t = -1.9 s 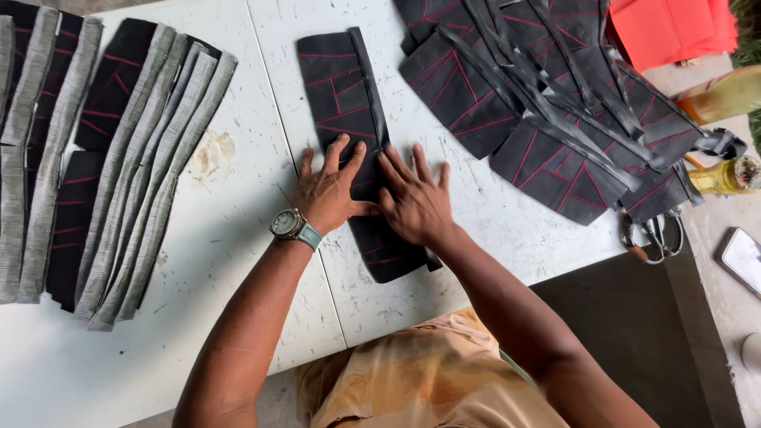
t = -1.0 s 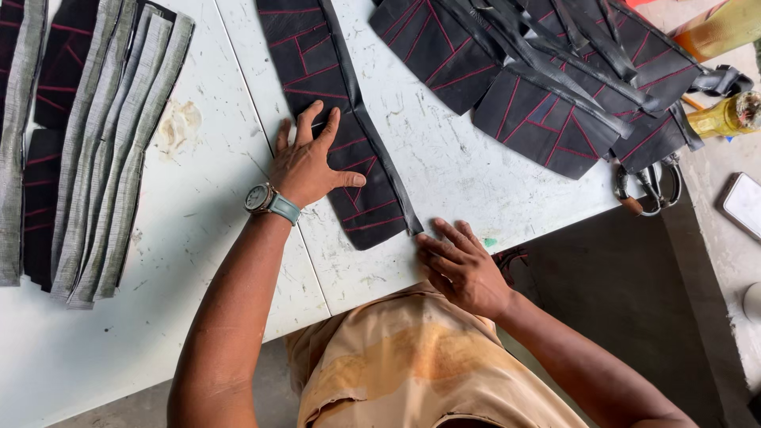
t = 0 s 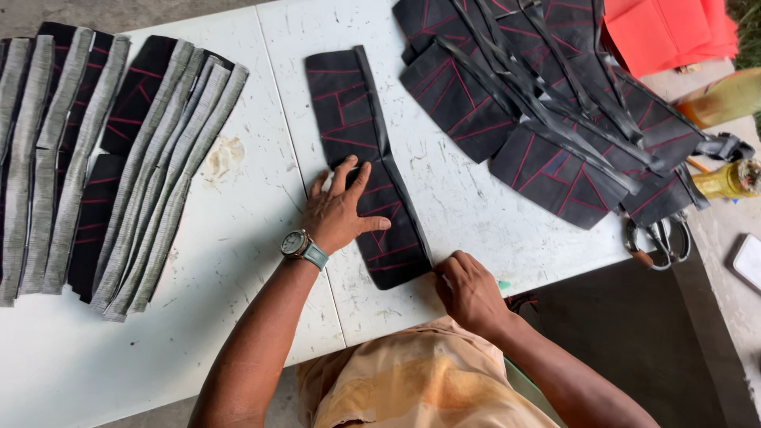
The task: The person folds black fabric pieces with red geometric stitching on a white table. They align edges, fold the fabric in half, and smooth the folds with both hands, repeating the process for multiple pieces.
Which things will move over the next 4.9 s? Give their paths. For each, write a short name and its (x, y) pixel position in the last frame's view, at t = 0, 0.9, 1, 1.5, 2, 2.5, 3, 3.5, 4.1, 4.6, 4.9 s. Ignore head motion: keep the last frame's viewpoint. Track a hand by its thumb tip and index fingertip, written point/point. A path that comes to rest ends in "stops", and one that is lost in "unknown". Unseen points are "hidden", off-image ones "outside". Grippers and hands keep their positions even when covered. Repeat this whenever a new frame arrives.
black fabric piece with red stitching: (360, 166) (362, 178) (361, 175) (359, 172) (358, 175) (352, 177) (351, 179) (360, 177) (352, 180) (369, 173) (360, 155)
left hand: (390, 226)/(366, 164) (386, 201)/(365, 153) (386, 201)/(365, 156) (384, 204)/(363, 140) (374, 102)/(361, 74) (366, 107)/(350, 75) (345, 83)/(344, 90) (359, 87)/(352, 88) (355, 99)/(353, 100) (286, 63)/(281, 79) (344, 50)/outside
right hand: (433, 276)/(438, 271) (344, 120)/(357, 81) (341, 113)/(357, 73) (333, 49)/(346, 9) (369, 188)/(368, 147) (371, 188)/(372, 156) (386, 179)/(382, 170) (377, 178)/(375, 169) (370, 181)/(367, 172) (406, 158)/(412, 128) (666, 242)/outside

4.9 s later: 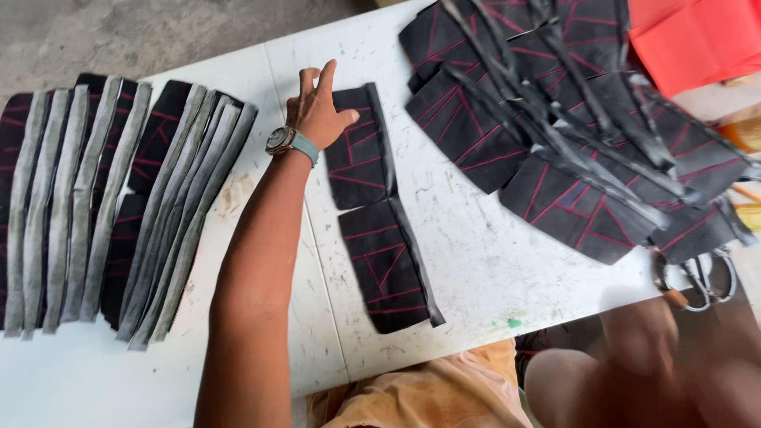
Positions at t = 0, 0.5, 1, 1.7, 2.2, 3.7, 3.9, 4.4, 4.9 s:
black fabric piece with red stitching: (369, 207) (444, 239) (482, 165) stops
black fabric piece with red stitching: (196, 220) (196, 220) (196, 220) (196, 220) (208, 235) (327, 288) (338, 283) (343, 286) (348, 287)
left hand: (348, 118)/(329, 72) (372, 189)/(345, 175) (385, 110)/(365, 89) (253, 241)/(252, 241) (221, 218)/(224, 223) (411, 250)/(405, 228) (421, 232)/(410, 233) (420, 224)/(417, 222) (433, 220)/(430, 217)
right hand: (619, 293)/(758, 226) (458, 317)/(454, 256) (698, 228)/(707, 219) (374, 300)/(364, 279) (353, 292)/(352, 249) (432, 288)/(425, 259) (434, 287)/(432, 250) (432, 276)/(428, 245) (434, 278)/(429, 246)

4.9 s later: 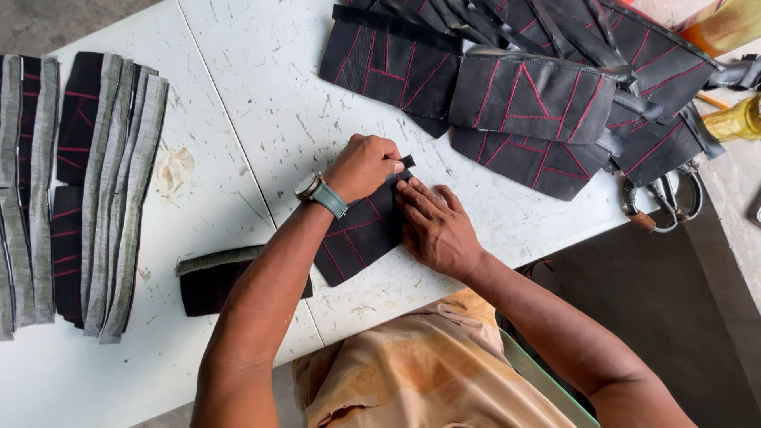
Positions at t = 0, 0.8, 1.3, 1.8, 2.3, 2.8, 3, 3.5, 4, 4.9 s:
left hand: (401, 164)/(398, 161) (384, 184)/(373, 185) (377, 183)/(368, 186) (389, 175)/(376, 178) (370, 189)/(365, 186) (364, 183)/(356, 185) (367, 181)/(358, 181) (358, 192)/(347, 196) (358, 195)/(345, 196) (346, 193)/(335, 199)
right hand: (406, 230)/(398, 195) (409, 231)/(399, 200) (409, 231)/(399, 200) (405, 230)/(396, 201) (402, 230)/(384, 196) (401, 228)/(379, 192) (387, 215)/(385, 181) (380, 222)/(374, 192) (389, 216)/(378, 182) (376, 230)/(367, 197)

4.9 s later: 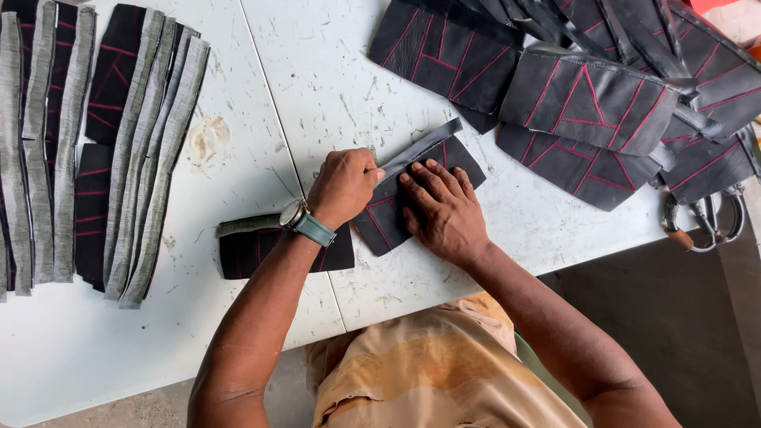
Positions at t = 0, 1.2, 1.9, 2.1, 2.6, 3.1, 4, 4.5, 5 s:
black fabric piece with red stitching: (350, 226) (342, 229) (373, 219) (373, 216) (371, 212) (378, 215) (361, 216) (365, 207) (365, 213)
left hand: (383, 170)/(371, 174) (360, 184)/(348, 187) (372, 191)/(366, 195) (375, 185)/(367, 187) (365, 181)/(352, 186) (374, 176)/(362, 179) (363, 182)/(347, 176) (365, 174)/(353, 165) (391, 209)/(396, 175)
right hand: (409, 211)/(405, 176) (395, 211)/(386, 194) (404, 209)/(404, 176) (399, 214)/(395, 189) (406, 214)/(392, 190) (407, 222)/(388, 193) (406, 218)/(391, 178) (483, 185)/(482, 146) (439, 196)/(441, 158)

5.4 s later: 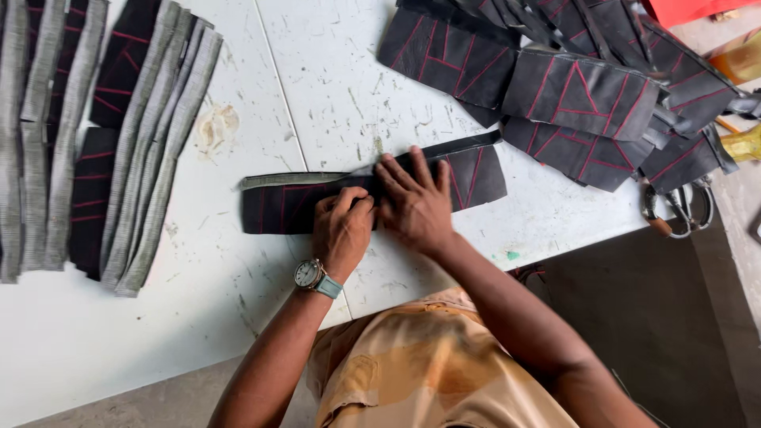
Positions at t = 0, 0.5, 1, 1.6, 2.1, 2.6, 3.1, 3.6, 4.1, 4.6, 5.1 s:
black fabric piece with red stitching: (372, 200) (366, 204) (373, 201) (374, 185) (376, 187) (374, 179) stops
left hand: (377, 213)/(370, 202) (385, 224)/(372, 197) (387, 224)/(378, 185) (397, 218)/(373, 171) (396, 212)/(381, 173) (402, 231)/(382, 173) (401, 231)/(384, 172) (406, 229)/(381, 165) stops
right hand: (395, 202)/(393, 164) (413, 194)/(410, 161) (416, 198)/(412, 163) (401, 196)/(411, 194) (406, 195)/(419, 196) (406, 181)/(418, 185) (410, 196)/(420, 197) (402, 208)/(398, 175) (399, 178)/(400, 175) stops

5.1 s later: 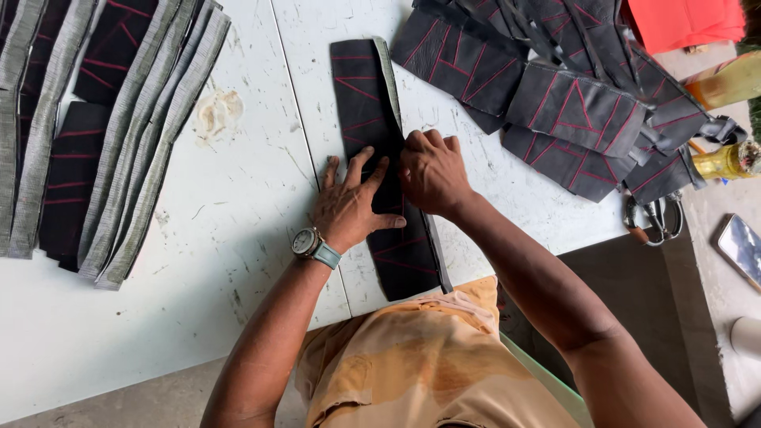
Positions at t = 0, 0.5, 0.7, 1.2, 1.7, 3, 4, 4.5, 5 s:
black fabric piece with red stitching: (378, 172) (383, 168) (377, 168) (377, 162) (378, 150) (372, 151) stops
right hand: (404, 171)/(404, 168) (428, 186)/(432, 179) (403, 167)/(407, 168) (397, 149)/(404, 154) (410, 170)/(422, 170) (401, 167)/(408, 129) (419, 147)/(429, 126) (389, 175)/(391, 134) (442, 259)/(446, 250)

